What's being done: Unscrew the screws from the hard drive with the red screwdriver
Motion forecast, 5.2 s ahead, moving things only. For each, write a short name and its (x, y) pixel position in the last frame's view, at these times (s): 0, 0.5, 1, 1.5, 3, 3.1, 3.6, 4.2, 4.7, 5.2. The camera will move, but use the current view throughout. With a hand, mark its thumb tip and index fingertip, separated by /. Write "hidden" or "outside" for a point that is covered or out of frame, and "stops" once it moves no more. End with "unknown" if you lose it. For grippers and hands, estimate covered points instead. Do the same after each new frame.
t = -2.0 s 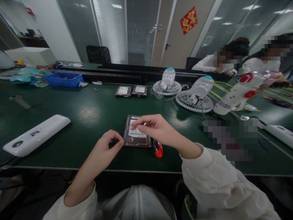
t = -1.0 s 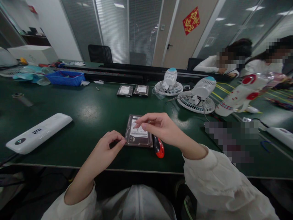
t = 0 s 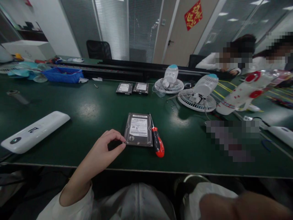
red and black screwdriver: (156, 138) (156, 138) (156, 138) (156, 138) (154, 93) (152, 97) (140, 107) (134, 110) (132, 108) (132, 108)

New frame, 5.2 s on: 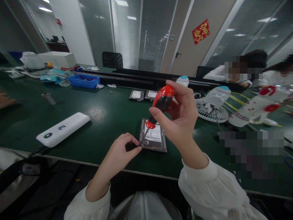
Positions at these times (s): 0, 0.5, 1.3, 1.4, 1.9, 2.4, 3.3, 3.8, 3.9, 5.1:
right hand: (149, 109)/(163, 84) (148, 112)/(164, 84) (152, 114)/(168, 84) (152, 114)/(169, 84) (150, 115)/(167, 82) (152, 112)/(164, 83) (154, 106)/(160, 82) (156, 107)/(160, 79) (156, 108)/(160, 82) (159, 107)/(162, 77)

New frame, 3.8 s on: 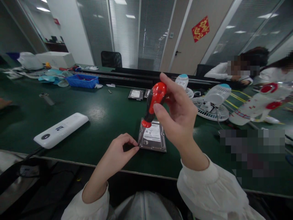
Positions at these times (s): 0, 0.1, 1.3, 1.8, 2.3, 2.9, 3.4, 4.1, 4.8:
right hand: (153, 106)/(157, 77) (154, 108)/(157, 80) (156, 106)/(159, 75) (154, 106)/(160, 77) (154, 106)/(159, 77) (156, 104)/(160, 76) (157, 105)/(162, 75) (154, 106)/(163, 80) (160, 106)/(167, 73)

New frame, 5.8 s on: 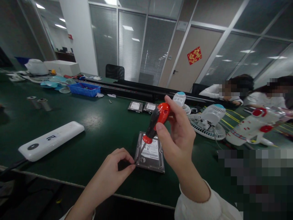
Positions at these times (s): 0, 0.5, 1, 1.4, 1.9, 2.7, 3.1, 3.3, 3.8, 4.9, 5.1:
red and black screwdriver: (152, 128) (153, 129) (152, 130) (154, 130) (158, 130) (154, 127) stops
right hand: (156, 123)/(163, 96) (158, 122)/(164, 98) (153, 121)/(159, 100) (152, 119)/(160, 99) (153, 120)/(162, 101) (159, 119)/(164, 97) (158, 119)/(162, 97) (151, 121)/(161, 99) (149, 122)/(162, 99) (158, 119)/(164, 99) (155, 120)/(163, 99)

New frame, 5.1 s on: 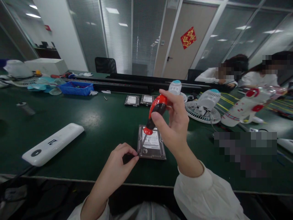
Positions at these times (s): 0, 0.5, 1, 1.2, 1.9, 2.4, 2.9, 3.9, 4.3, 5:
right hand: (152, 113)/(158, 92) (150, 115)/(158, 90) (149, 115)/(160, 94) (149, 114)/(158, 92) (152, 115)/(160, 93) (147, 117)/(164, 98) (153, 116)/(163, 96) (150, 115)/(160, 93) (152, 116)/(160, 91) (154, 115)/(161, 91)

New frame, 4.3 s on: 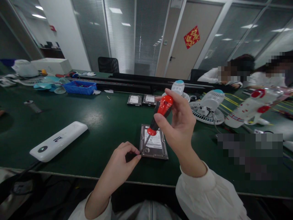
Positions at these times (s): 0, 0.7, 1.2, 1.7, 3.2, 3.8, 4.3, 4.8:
right hand: (155, 115)/(164, 91) (157, 115)/(165, 91) (165, 113)/(170, 91) (162, 114)/(169, 88) (160, 113)/(169, 91) (156, 115)/(166, 94) (164, 112)/(166, 90) (151, 115)/(164, 93)

